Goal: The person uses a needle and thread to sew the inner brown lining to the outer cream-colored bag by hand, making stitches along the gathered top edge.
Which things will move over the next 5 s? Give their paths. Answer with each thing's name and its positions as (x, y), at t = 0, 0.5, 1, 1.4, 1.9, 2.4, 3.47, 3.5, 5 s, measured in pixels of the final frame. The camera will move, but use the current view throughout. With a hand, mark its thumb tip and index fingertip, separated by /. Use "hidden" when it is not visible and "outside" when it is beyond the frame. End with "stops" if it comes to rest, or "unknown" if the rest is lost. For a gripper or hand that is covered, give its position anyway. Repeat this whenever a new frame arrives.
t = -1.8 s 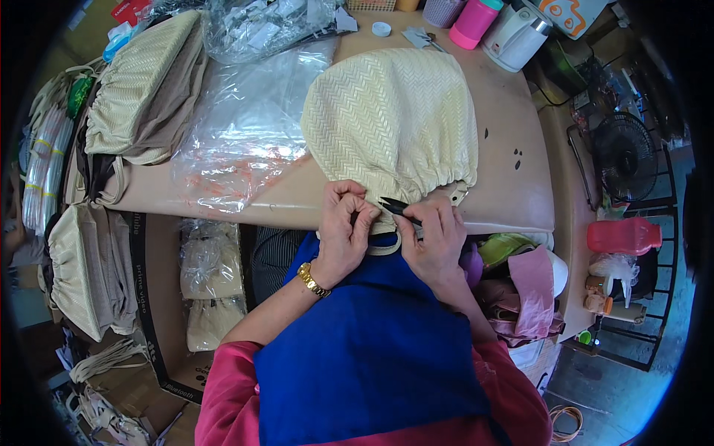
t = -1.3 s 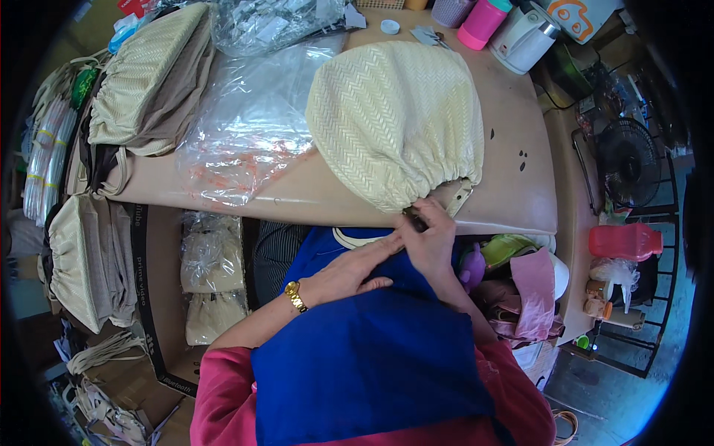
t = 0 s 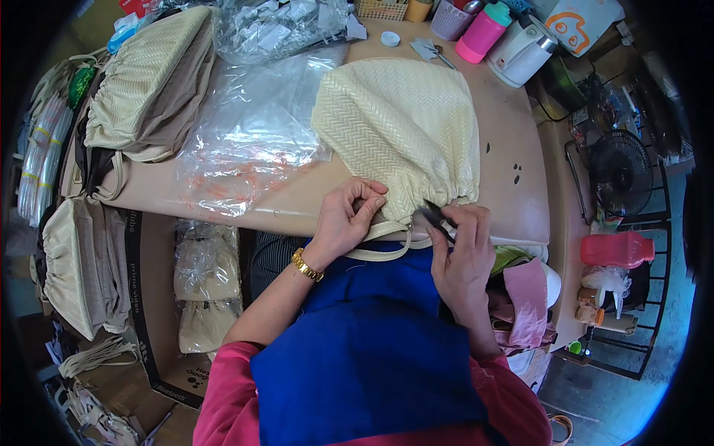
cream woven drawstring bag: (402, 132) (401, 133) (400, 127) (411, 110) (425, 127) (417, 136) (414, 128) stops
black thread snips: (437, 219) (402, 206) (461, 199) (410, 207) (390, 117) (391, 200) (403, 196) (403, 197) (398, 147)
left hand: (378, 199)/(378, 202) (379, 210)/(376, 211) (418, 240)/(395, 198) (372, 175)/(369, 139) (368, 216)/(379, 176) (355, 222)/(366, 165) (371, 197)/(374, 179) (373, 197)/(377, 180) (365, 217)/(371, 185)
right hand: (430, 229)/(446, 209) (408, 218)/(416, 210) (441, 199)/(433, 175) (400, 203)/(409, 160) (389, 127)/(388, 129) (376, 208)/(378, 167) (384, 193)/(391, 189) (383, 194)/(391, 189) (375, 152)/(374, 145)

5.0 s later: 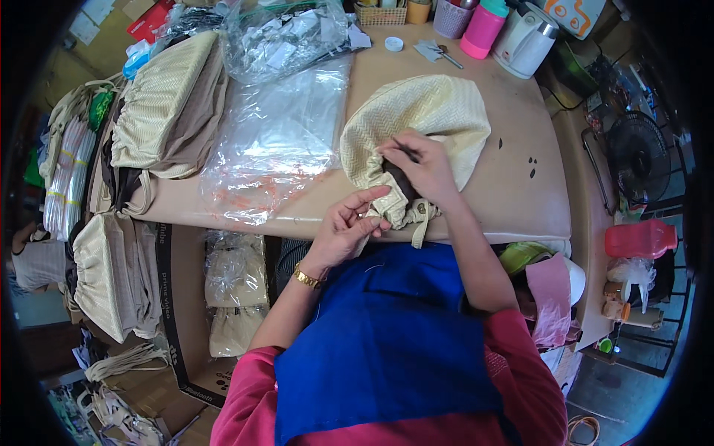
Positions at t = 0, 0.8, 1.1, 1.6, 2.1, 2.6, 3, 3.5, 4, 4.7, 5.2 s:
black thread snips: (406, 151) (446, 216) (454, 218) (418, 217) (419, 218) (439, 214) (431, 218) (423, 226) (433, 227) (403, 226) (449, 229)
left hand: (379, 221)/(384, 189) (389, 219)/(387, 199) (388, 212)/(387, 206) (382, 206)/(379, 209) (386, 213)/(382, 213) (369, 215)/(373, 220) (386, 219)/(384, 212) (357, 240)/(353, 233) (382, 227)/(383, 212) (376, 223)/(371, 222) (377, 260)/(358, 247)
right hand: (385, 158)/(383, 151) (419, 216)/(423, 219) (426, 211)/(432, 209) (415, 224)/(419, 206) (416, 221)/(427, 216) (424, 210)/(436, 202) (415, 220)/(426, 201) (405, 228)/(416, 203) (418, 225)/(419, 208) (400, 232)/(408, 219) (424, 224)/(435, 210)

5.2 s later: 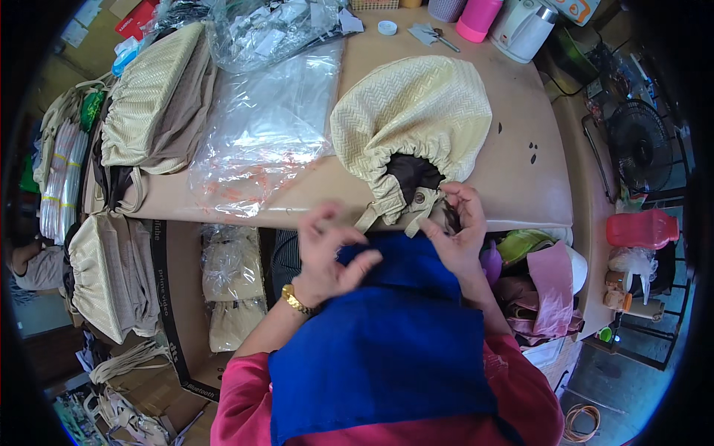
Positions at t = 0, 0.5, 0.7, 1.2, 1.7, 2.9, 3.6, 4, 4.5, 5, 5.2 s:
cream woven drawstring bag: (411, 125) (412, 125) (413, 128) (404, 108) (382, 110) (382, 109) (384, 111) (388, 118) (367, 138) (378, 129) (415, 122)
black thread snips: (450, 216) (405, 226) (457, 250) (471, 198) (453, 173) (459, 185) (432, 195) (491, 95) (417, 27) (406, 20) (406, 20)
small grey cloth scrap: (423, 33) (423, 33) (423, 33) (423, 33) (423, 33) (423, 33) (423, 33) (423, 33) (423, 33) (423, 33) (424, 15)
left hand: (374, 249)/(353, 236) (376, 212)/(367, 192) (307, 185)/(320, 191) (372, 186)/(395, 170) (401, 137)/(401, 127) (400, 189)/(402, 187) (404, 198)/(401, 196) (381, 279)/(379, 275) (313, 226)/(330, 204) (323, 202)/(325, 196) (350, 205)/(349, 198)
right hand: (423, 211)/(434, 196) (397, 218)/(394, 215) (412, 242)/(429, 243) (459, 191)/(474, 166) (421, 180)/(415, 177) (442, 202)/(452, 181) (442, 208)/(445, 202) (486, 104)/(488, 99) (423, 33)/(421, 31) (444, 45)/(449, 41) (448, 44)/(445, 35)

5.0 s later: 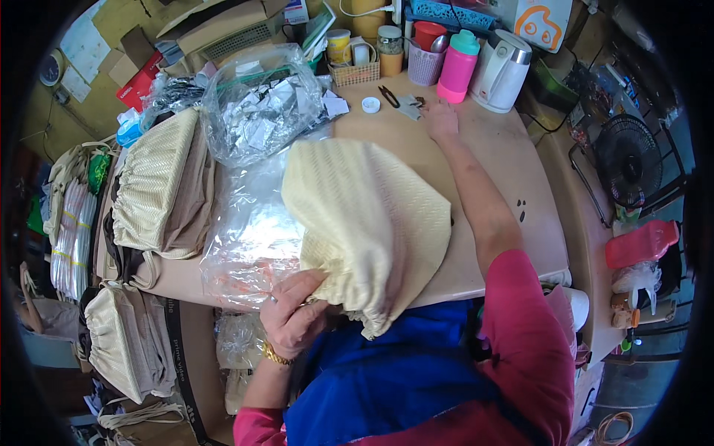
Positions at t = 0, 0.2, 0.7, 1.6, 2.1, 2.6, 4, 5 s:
cream woven drawstring bag: (364, 229) (394, 226) (380, 234) (390, 242) (383, 215) (386, 223) (434, 239) (434, 238)
thin metal needle tool: hidden hidden (421, 74) hidden hidden (400, 74) (427, 307) (432, 305)
small grey cloth scrap: (409, 107) (405, 88) (389, 29) (409, 241) (408, 314) (376, 83) (346, 113) (346, 113)
left hand: (321, 301)/(322, 298) (343, 308)/(341, 305) (327, 259)/(329, 243) (332, 278)/(331, 270) (304, 238)/(308, 227) (341, 256)/(330, 239) (391, 311)/(394, 290) (390, 311)/(394, 292)
right hand: (423, 110)/(427, 104) (426, 109)/(423, 98) (409, 86)/(414, 69) (408, 326)/(404, 318) (428, 322)/(422, 317) (392, 84)/(391, 75) (455, 309)/(438, 304) (450, 318)/(440, 311)

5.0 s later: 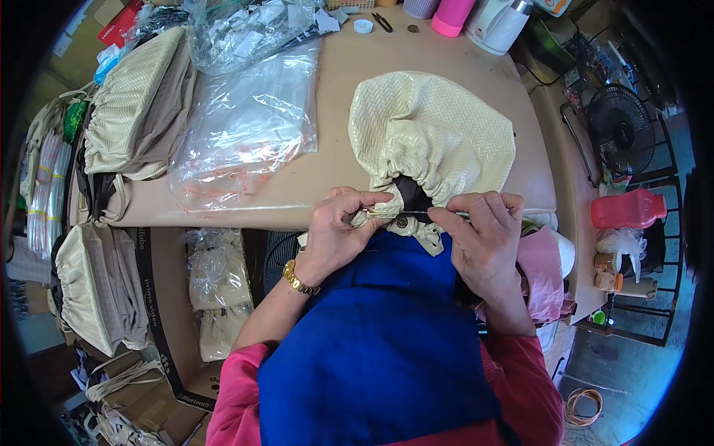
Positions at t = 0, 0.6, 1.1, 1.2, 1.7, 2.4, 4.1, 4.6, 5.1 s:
cream woven drawstring bag: (427, 147) (427, 143) (426, 140) (428, 142) (426, 141) (426, 139) (421, 137) (420, 133) (418, 130)
thin metal needle tool: (426, 212) (420, 205) (414, 208) (415, 207) (415, 203) (409, 204) (400, 190) (400, 184) (396, 180)
left hand: (377, 222)/(383, 198) (376, 215)/(375, 190) (376, 213)/(375, 190) (376, 213)/(377, 190) (372, 214)/(373, 190) (377, 213)/(374, 188) (371, 205)/(368, 179) (371, 201)/(367, 175) (369, 200)/(363, 174)
right hand: (447, 225)/(438, 212) (445, 211)/(426, 199) (444, 211)/(426, 207) (450, 218)/(436, 219) (454, 213)/(429, 199) (433, 204)/(417, 198) (436, 198)/(413, 182) (430, 181)/(408, 180) (426, 175)/(407, 168)

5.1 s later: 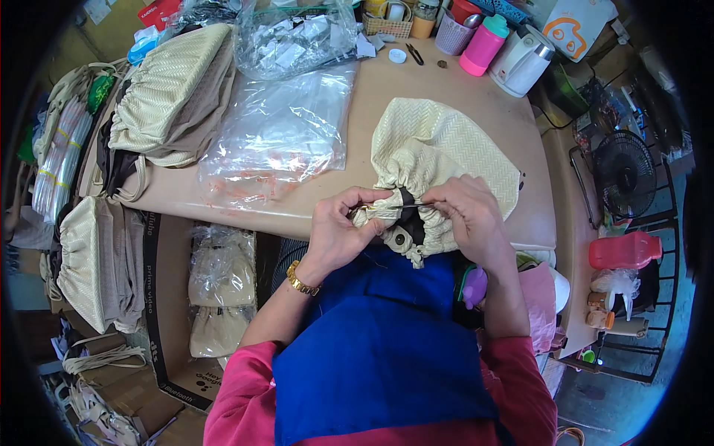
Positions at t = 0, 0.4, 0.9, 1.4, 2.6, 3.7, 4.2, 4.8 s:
thin metal needle tool: (417, 205) (420, 211) (428, 209) (421, 199) (402, 204) (413, 191) (408, 201) (404, 208)
right hand: (444, 205)/(428, 196) (440, 211)/(433, 211) (449, 222)/(431, 205) (434, 200)/(428, 193) (439, 214)/(418, 200) (428, 197)/(419, 191) (434, 205)/(419, 198) (432, 210)/(422, 204)

